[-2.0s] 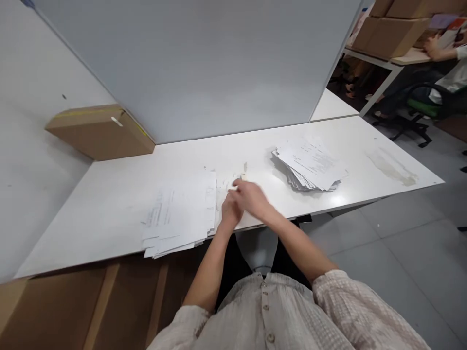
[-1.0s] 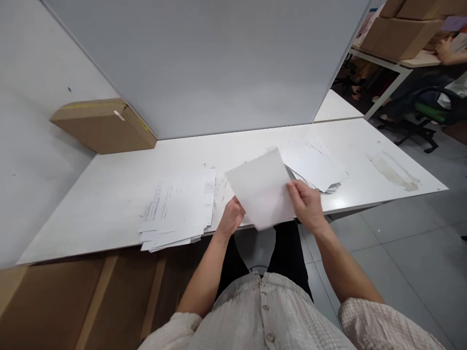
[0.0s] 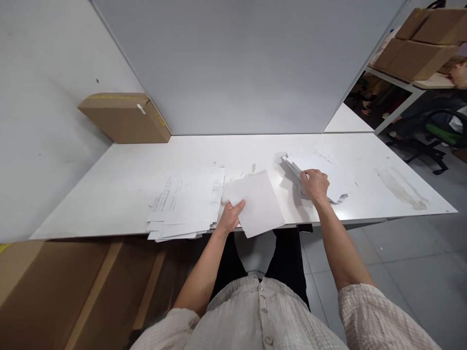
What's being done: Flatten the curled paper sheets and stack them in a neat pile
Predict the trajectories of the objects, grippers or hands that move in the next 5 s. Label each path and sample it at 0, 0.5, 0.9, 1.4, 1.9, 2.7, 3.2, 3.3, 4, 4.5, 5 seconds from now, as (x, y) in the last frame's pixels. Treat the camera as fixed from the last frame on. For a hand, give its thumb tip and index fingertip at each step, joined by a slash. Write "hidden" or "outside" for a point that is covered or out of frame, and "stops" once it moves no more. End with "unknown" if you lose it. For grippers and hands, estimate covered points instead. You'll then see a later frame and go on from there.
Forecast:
white paper sheet with handwriting: (315, 170) (285, 208) (254, 207) (267, 186) (263, 191) (259, 204) (261, 198) (260, 199) (268, 232) (275, 218) (277, 215)
left hand: (245, 201)/(246, 196) (243, 199)/(248, 197) (242, 198)/(249, 196) (246, 198)/(250, 190) (247, 197)/(251, 191) (243, 208)/(241, 194) (243, 203)/(242, 199) (242, 203)/(242, 200) (249, 212)/(250, 209) (241, 193)/(246, 183) (240, 198)/(252, 188)
right hand: (303, 173)/(301, 174) (301, 181)/(296, 186) (272, 191)/(269, 192) (284, 191)/(286, 189) (277, 194)/(275, 188) (290, 195)/(288, 195) (284, 200)/(282, 203) (284, 201)/(281, 202) (279, 246)/(277, 251) (275, 239)/(272, 239) (273, 234)/(271, 235)

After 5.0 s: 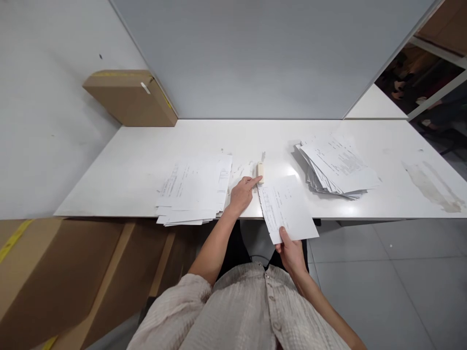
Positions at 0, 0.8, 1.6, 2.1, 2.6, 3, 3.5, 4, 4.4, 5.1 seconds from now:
white paper sheet with handwriting: (286, 208) (301, 211) (206, 203) (193, 188) stops
blank white paper sheet: (339, 163) (339, 163) (339, 163) (339, 163) (340, 161) (337, 161) (281, 201) (277, 201) (263, 218) hidden
blank white paper sheet: hidden hidden hidden hidden hidden hidden (343, 159) (332, 161) (291, 206) (282, 187)
left hand: (248, 187)/(260, 177) (246, 181)/(252, 172) (190, 184)/(185, 184) (198, 162)/(196, 154) (265, 197)/(269, 186) (279, 208)/(283, 196) (270, 200)/(270, 191) (266, 199)/(267, 195) (260, 196)/(266, 195) (261, 197)/(265, 192)
right hand: (280, 227)/(278, 227) (295, 237)/(299, 259) (211, 230)/(211, 242) (298, 180)/(296, 181) (328, 164)/(323, 168) (331, 166)/(328, 173) (319, 174)/(312, 174) (335, 164)/(328, 167) (316, 188)/(314, 197) (298, 189)/(298, 187)

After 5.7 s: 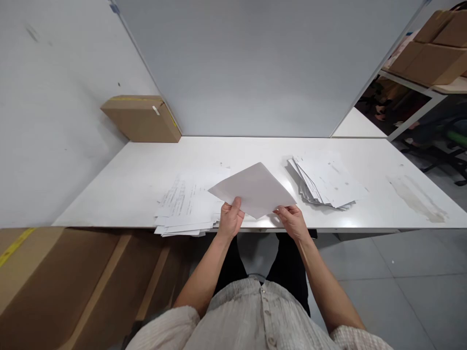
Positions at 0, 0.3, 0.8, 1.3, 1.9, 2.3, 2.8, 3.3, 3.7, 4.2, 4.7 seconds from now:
blank white paper sheet: (253, 191) (267, 200) (265, 201) (260, 197) (288, 237) (278, 227) (276, 225) (275, 225) (275, 224) (248, 201) (196, 196)
left hand: (239, 196)/(242, 190) (237, 208)/(231, 196) (242, 206)/(243, 202) (241, 203)/(242, 202) (242, 204)/(244, 198) (245, 198)/(256, 188) stops
right hand: (280, 206)/(281, 206) (294, 202)/(293, 199) (288, 203)/(287, 204) (295, 201)/(294, 192) (296, 222)/(292, 220) (287, 216)/(286, 216) (286, 215)/(286, 216) (284, 214)/(284, 215) (284, 214)/(283, 214) (256, 196)/(253, 195) (236, 185)/(238, 186)

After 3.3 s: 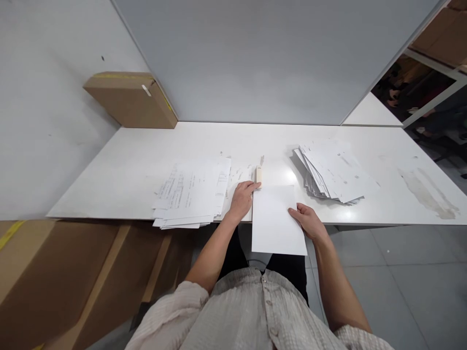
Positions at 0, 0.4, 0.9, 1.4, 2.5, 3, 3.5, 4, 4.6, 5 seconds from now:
blank white paper sheet: (277, 219) (278, 219) (250, 195) (194, 189) stops
white paper sheet with punched holes: (334, 172) (334, 172) (334, 172) (334, 172) (261, 191) (259, 193) (243, 199) (240, 191) hidden hidden
blank white paper sheet: hidden hidden hidden hidden (348, 171) (327, 166) (267, 193) (263, 193) (264, 197) (273, 191)
right hand: (288, 209)/(287, 209) (288, 208)/(287, 208) (260, 191)/(257, 189) (237, 178)/(240, 178) (310, 177)/(303, 178) (337, 167)/(330, 170) (289, 182)/(287, 190) (286, 183)/(283, 188) (285, 186)/(284, 181) (291, 189)/(287, 185)

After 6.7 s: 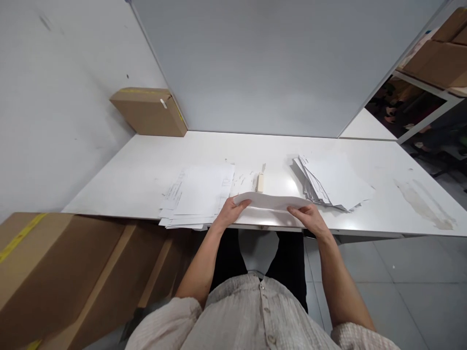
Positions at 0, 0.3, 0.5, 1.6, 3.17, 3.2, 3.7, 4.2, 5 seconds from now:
blank white paper sheet: (270, 201) (273, 228) (272, 231) (281, 219) (206, 191) stops
white paper sheet with dark print: (336, 180) (336, 180) (336, 180) (336, 180) (336, 180) (336, 180) (336, 180) (321, 176) (271, 209)
left hand: (250, 202)/(252, 199) (255, 211)/(254, 216) (256, 211)/(255, 213) (250, 196)/(260, 186) (250, 196)/(254, 186) (250, 196)/(254, 186) (252, 195)/(255, 186) (252, 195)/(255, 186) (257, 201)/(261, 190)
right hand: (289, 210)/(292, 217) (287, 236)/(286, 237) (286, 241)/(288, 251) (286, 235)/(285, 237) (206, 194)/(202, 208) (206, 194)/(202, 208) (300, 182)/(302, 176) (327, 180)/(322, 184) (295, 195)/(293, 208)

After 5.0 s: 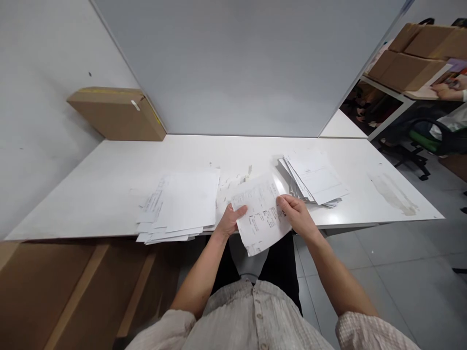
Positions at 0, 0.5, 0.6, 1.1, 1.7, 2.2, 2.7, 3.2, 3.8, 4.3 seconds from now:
white paper sheet with dark print: (259, 213) (254, 207) (253, 206) (243, 218) hidden hidden hidden hidden hidden hidden
blank white paper sheet: (317, 178) (317, 176) (315, 176) (266, 202) (249, 205) (252, 199) (258, 201) (252, 200) (257, 195) (261, 193)
left hand: (245, 205)/(248, 193) (244, 204)/(245, 193) (243, 204)/(245, 194) (239, 200)/(244, 197) (239, 200)/(244, 195) (232, 199)/(234, 191) (239, 203)/(236, 195) (238, 201)/(240, 198) (234, 194)/(231, 182) (239, 195)/(241, 194)
right hand: (282, 198)/(281, 211) (306, 181)/(306, 180) (309, 181)/(306, 184) (292, 193)/(290, 198) (272, 200)/(273, 197) (283, 204)/(283, 204) (283, 200)/(282, 203) (283, 196)/(279, 199) (282, 193)/(279, 193) (272, 199)/(271, 193)

